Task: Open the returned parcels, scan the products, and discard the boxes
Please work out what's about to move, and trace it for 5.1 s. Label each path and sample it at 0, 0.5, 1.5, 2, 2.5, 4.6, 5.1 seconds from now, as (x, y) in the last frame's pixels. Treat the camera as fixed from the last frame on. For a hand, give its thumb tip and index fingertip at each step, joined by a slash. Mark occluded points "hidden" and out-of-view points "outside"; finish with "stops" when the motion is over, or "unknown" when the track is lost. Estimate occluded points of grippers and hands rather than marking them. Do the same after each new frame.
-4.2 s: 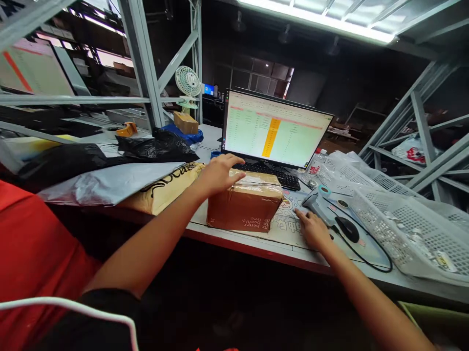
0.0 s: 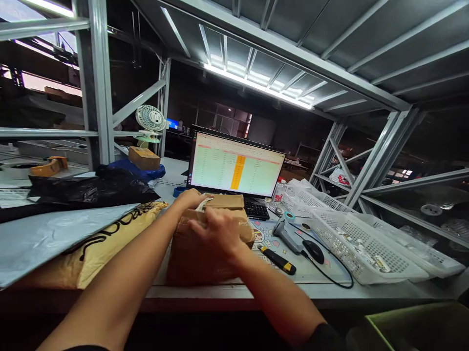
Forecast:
brown cardboard shipping box: (209, 242) (208, 242) (208, 242) (207, 240) (213, 242) (202, 222) (206, 220)
right hand: (188, 221)/(203, 220) (205, 230)/(217, 228) (234, 210)/(245, 225) (244, 233)/(248, 249) (246, 283)/(237, 273) (247, 224)/(247, 228) (244, 223)/(247, 227)

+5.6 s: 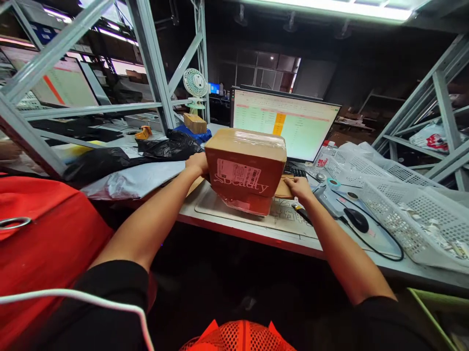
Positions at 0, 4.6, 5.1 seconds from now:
right hand: (283, 179)/(284, 185) (439, 258)/(434, 256) unknown

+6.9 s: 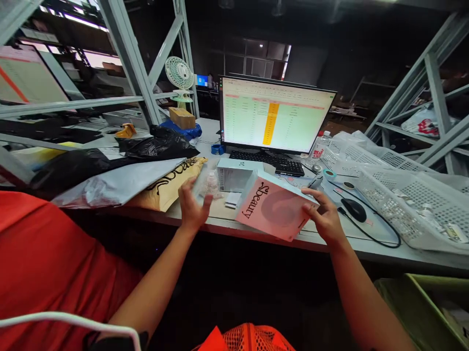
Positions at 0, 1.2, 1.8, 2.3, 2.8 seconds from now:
pink and pale blue beauty product box: (273, 207) (258, 204) (273, 227) (276, 232) (245, 240)
grey barcode scanner: (320, 186) (319, 188) (314, 190) (308, 192) (316, 189)
left hand: (214, 194)/(198, 176) (248, 217)/(232, 199) (251, 232)/(261, 232) (244, 230)/(250, 228) (224, 249)/(212, 224)
right hand: (303, 201)/(301, 191) (315, 196)/(322, 195) unknown

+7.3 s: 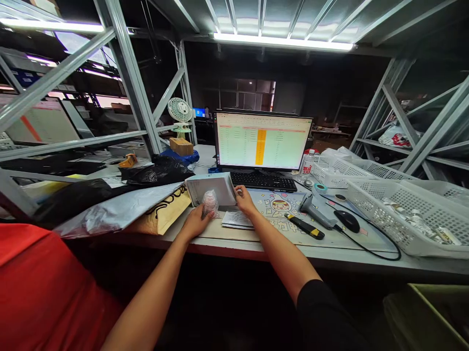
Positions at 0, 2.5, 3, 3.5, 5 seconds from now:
left hand: (213, 212)/(209, 207) (213, 214)/(208, 212) (213, 213)/(207, 209) (207, 206)/(199, 197) (295, 192)/(287, 183)

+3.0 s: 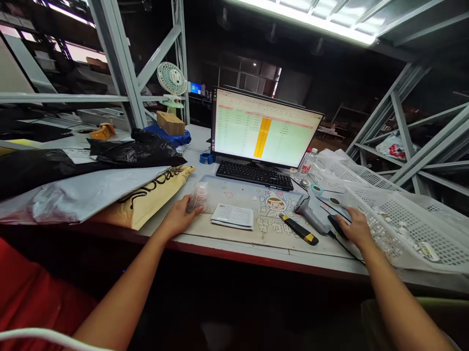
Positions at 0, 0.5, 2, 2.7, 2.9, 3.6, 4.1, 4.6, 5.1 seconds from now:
left hand: (202, 207)/(195, 201) (197, 200)/(188, 188) (291, 192)/(284, 180) unknown
right hand: (339, 215)/(341, 209) (333, 219)/(333, 213) (336, 222)/(338, 215) (337, 223)/(336, 217) (337, 223)/(336, 217) (336, 223)/(336, 217) (336, 224)/(336, 217) (334, 223)/(333, 216) (333, 224)/(331, 217)

